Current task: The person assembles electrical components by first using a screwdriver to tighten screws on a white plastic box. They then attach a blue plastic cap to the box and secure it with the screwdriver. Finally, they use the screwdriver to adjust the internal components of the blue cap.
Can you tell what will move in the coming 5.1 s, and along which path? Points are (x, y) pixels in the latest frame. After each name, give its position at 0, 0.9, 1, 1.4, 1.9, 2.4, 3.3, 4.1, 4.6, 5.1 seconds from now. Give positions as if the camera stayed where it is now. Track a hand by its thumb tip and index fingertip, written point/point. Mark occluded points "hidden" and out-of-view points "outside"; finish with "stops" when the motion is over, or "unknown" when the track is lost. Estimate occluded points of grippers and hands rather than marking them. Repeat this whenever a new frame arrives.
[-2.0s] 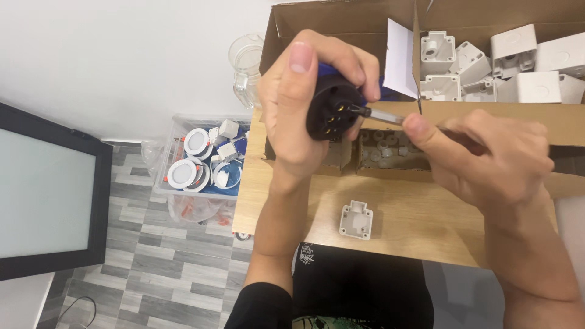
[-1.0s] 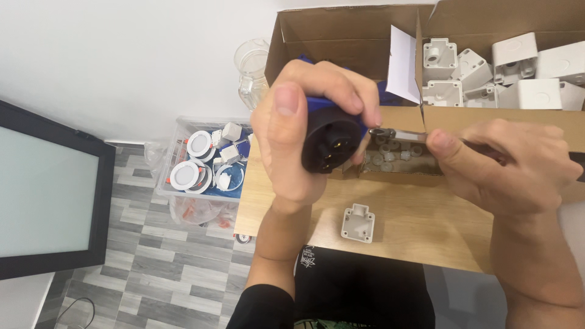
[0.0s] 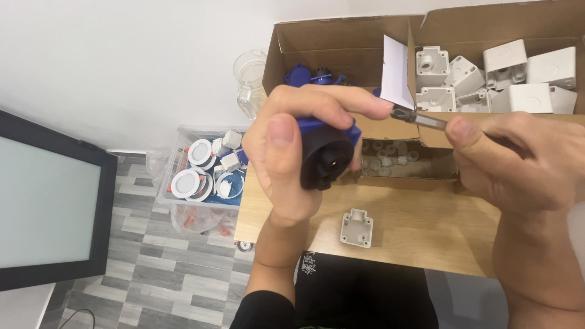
blue and black socket with hinged cap: (327, 151) (337, 145) (335, 144) (339, 145) (334, 141) (325, 133) (323, 127) (325, 114) (292, 127) (280, 188)
screwdriver with orange and black handle: (489, 138) (477, 153) (463, 159) (452, 162) (445, 158) (423, 171) (429, 174) (416, 162) (498, 182) (556, 271)
left hand: (281, 120)/(340, 125) (296, 110)/(349, 123) (297, 108)/(350, 120) (304, 109)/(357, 120) (301, 101)/(356, 119) (293, 90)/(350, 114) (281, 85)/(342, 103) (284, 76)/(340, 90) (250, 97)/(302, 97) (223, 176)/(290, 157)
right hand: (475, 108)/(456, 118) (454, 131)/(440, 140) (439, 141)/(423, 150) (424, 145)/(414, 159) (403, 153)/(439, 154) (403, 157)/(385, 160) (429, 148)/(390, 159) (415, 152)/(380, 151) (475, 160)/(453, 164) outside

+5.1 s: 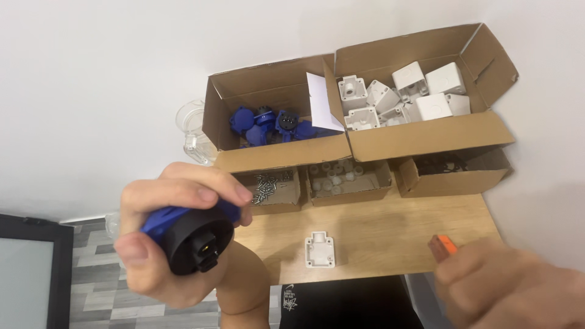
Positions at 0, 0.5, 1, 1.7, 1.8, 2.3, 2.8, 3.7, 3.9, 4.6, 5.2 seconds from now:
blue and black socket with hinged cap: (190, 235) (204, 201) (229, 184) (221, 174) (227, 172) (318, 142) (351, 148) (353, 148) (349, 145) (340, 167) (340, 156)
screwdriver with orange and black handle: (452, 256) (456, 258) (453, 258) (449, 258) (447, 252) (425, 190) (414, 175) (454, 109) (461, 133) (399, 209) (398, 196)
left hand: (124, 237)/(201, 204) (156, 221)/(205, 166) (285, 207)/(186, 145) (283, 189)/(174, 142) (288, 190)/(187, 143) (328, 188)/(319, 87) (325, 141)/(358, 108) (318, 126)/(361, 138) (311, 128)/(357, 134) (305, 159)/(353, 125) (318, 162)/(345, 116)
right hand: (500, 323)/outside (502, 324)/outside (477, 311)/(461, 300) outside outside (387, 176)/(388, 146) (350, 177)/(368, 128) (429, 106)/(420, 146) (421, 130)/(389, 124) (334, 193)/(363, 157) (338, 197)/(365, 147)

